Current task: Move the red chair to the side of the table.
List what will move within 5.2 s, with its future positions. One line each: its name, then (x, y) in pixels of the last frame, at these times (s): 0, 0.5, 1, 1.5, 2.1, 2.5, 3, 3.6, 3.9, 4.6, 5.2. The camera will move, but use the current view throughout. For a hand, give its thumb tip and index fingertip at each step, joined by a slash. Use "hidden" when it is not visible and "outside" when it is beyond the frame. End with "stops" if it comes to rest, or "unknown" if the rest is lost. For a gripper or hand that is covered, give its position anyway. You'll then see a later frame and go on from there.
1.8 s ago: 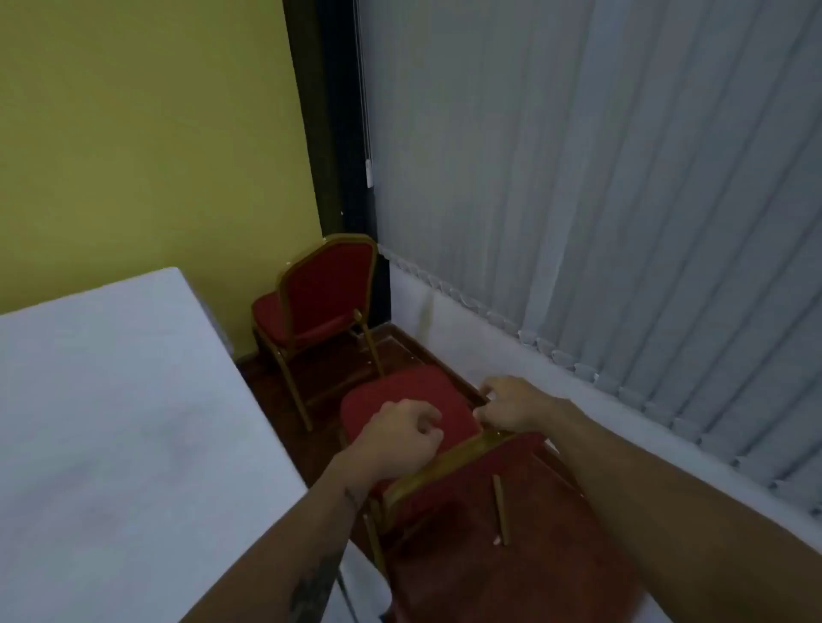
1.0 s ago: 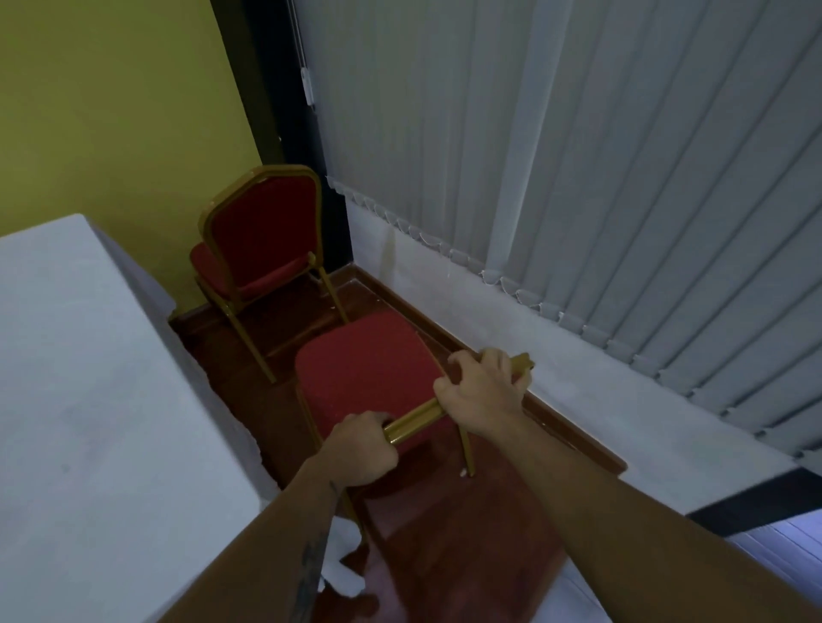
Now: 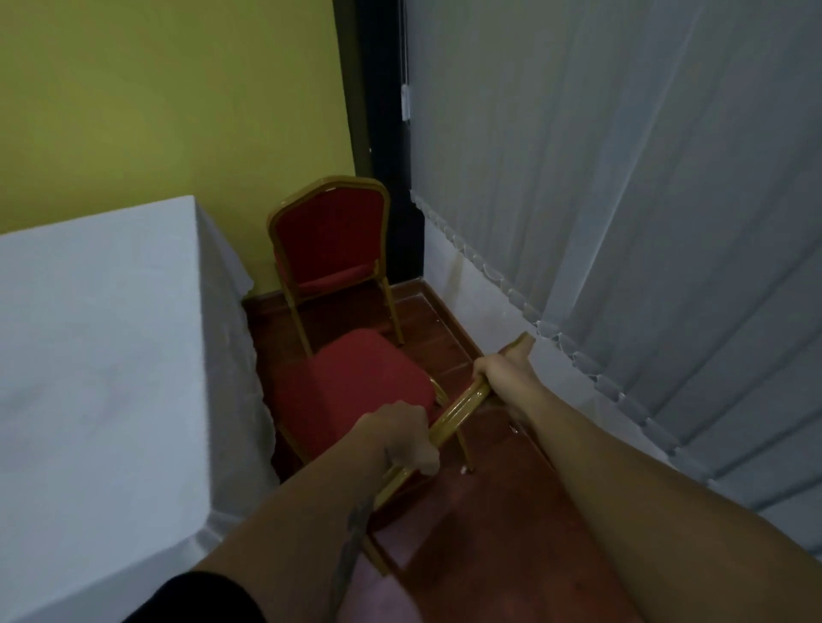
red chair with gold frame: (372, 398) (382, 380) (388, 375) (409, 381) (367, 389) (341, 366) (311, 346) (281, 354) (268, 353) (266, 332) (266, 332)
left hand: (434, 466)/(418, 454) (467, 419)/(445, 412) (467, 389)/(452, 395) (496, 377)/(483, 382) (463, 347)/(450, 359) (429, 314)/(417, 329) (388, 299)/(373, 312) (350, 316)/(334, 329) (339, 315)/(321, 329) (337, 179)/(318, 168) (327, 189)/(328, 189)
right hand: (475, 381)/(513, 335) (477, 335)/(499, 298) (468, 316)/(472, 290) (474, 305)/(471, 279) (431, 286)/(426, 265) (392, 266)/(387, 249) (348, 254)/(338, 237) (314, 267)/(304, 246) (296, 268)/(299, 250) (360, 182)/(343, 176) (365, 191)/(350, 198)

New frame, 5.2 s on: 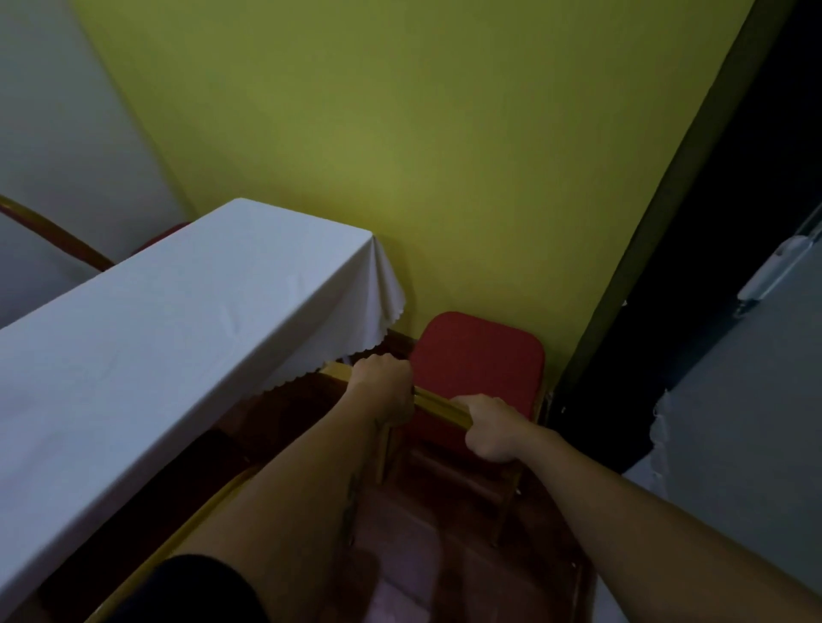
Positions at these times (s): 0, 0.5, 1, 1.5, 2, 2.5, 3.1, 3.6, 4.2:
red chair with gold frame: (462, 392) (429, 398) (416, 421) (411, 416) (402, 407) (358, 404) (327, 379) (308, 359) (302, 349)
left hand: (399, 394)/(394, 400) (418, 465)/(406, 443) (342, 491)/(354, 471) (382, 512)/(378, 501) (446, 476)/(435, 465) (433, 435)/(421, 436) (376, 395)/(375, 369) (353, 369)/(350, 347) (340, 361)/(333, 350)
right hand: (471, 436)/(440, 425) (498, 478)/(482, 459) (501, 473)/(500, 455) (490, 449)/(500, 440) (516, 385)/(517, 390) (462, 342)/(468, 346) (407, 313)/(411, 317) (381, 294)/(384, 298) (372, 280)/(388, 286)

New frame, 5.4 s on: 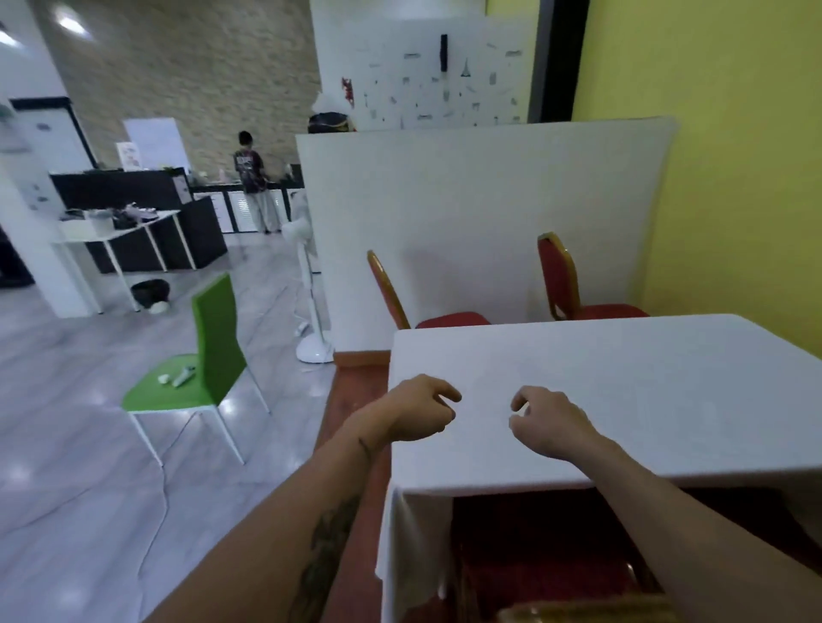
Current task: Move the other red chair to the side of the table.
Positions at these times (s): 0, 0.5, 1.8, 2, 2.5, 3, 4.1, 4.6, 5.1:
red chair with white-wrapped legs: (417, 319) (417, 319) (417, 319) (407, 301) (423, 315) (440, 322) (452, 330) (456, 324) (457, 332)
left hand: (439, 418)/(459, 400) (306, 326)/(323, 320) (344, 253)/(354, 249) (352, 250)/(363, 245) (371, 261)/(376, 264) (383, 268)/(388, 269) (397, 259)/(399, 262) (406, 241)/(421, 245) (415, 247)/(423, 239)
right hand: (520, 419)/(514, 409) (377, 333)/(381, 323) (376, 266)/(385, 261) (372, 268)/(381, 265) (380, 279)/(383, 282) (392, 284)/(389, 284) (385, 272)/(385, 270) (392, 263)/(401, 269) (390, 266)/(397, 272)

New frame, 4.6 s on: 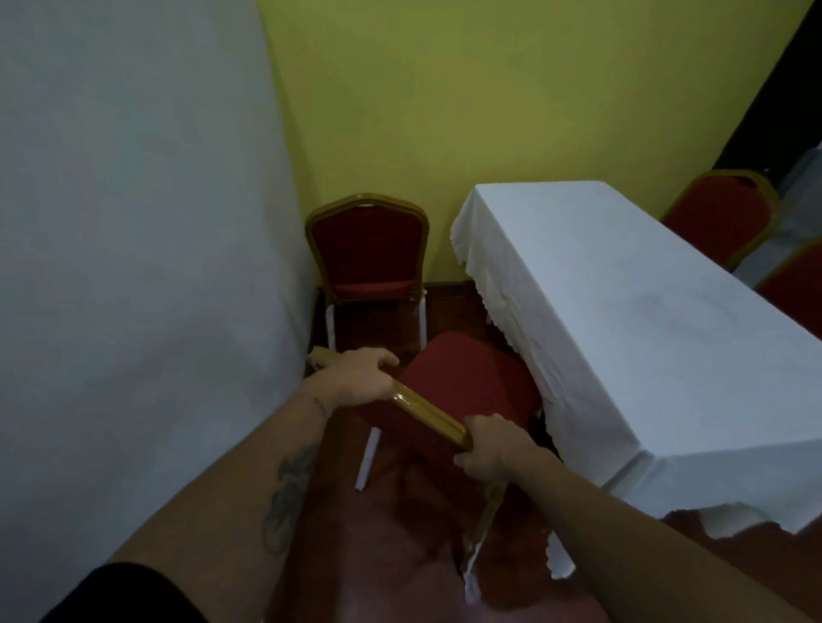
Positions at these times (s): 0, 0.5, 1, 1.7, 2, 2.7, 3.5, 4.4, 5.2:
red chair with white-wrapped legs: (443, 398) (457, 400) (465, 411) (468, 399) (477, 386) (475, 374) (445, 336) stops
red chair with white-wrapped legs: (370, 267) (370, 267) (370, 267) (370, 267) (370, 267) (370, 267) (370, 267) (370, 258) (390, 271)
left hand: (392, 392)/(400, 363) (399, 381)/(336, 360) (391, 363)/(349, 321) (402, 324)/(382, 283) (416, 302)/(398, 272) (432, 282)/(410, 253) (365, 202)/(374, 200) (350, 206)/(360, 210) (321, 211)/(324, 212)
right hand: (453, 458)/(463, 436) (469, 462)/(475, 447) (443, 458)/(450, 445) (421, 411)/(438, 386) (437, 387)/(452, 366) (428, 360)/(441, 349) (422, 232)/(424, 220) (392, 219)/(397, 206) (380, 230)/(384, 223)

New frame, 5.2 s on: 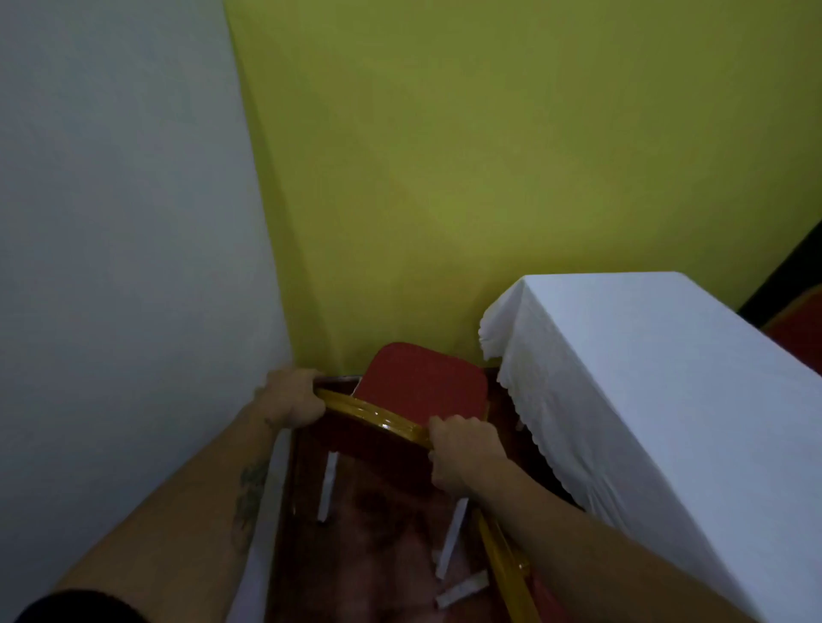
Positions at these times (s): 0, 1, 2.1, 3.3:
red chair with white-wrapped legs: (408, 405) (422, 420) (478, 417) (508, 410)
left hand: (318, 410)/(322, 385) (347, 390)/(310, 375) (413, 345)/(406, 327) (476, 327)/(443, 307)
right hand: (432, 454)/(436, 430) (389, 464)/(400, 443) (406, 408)/(425, 385) (480, 442)/(493, 428)

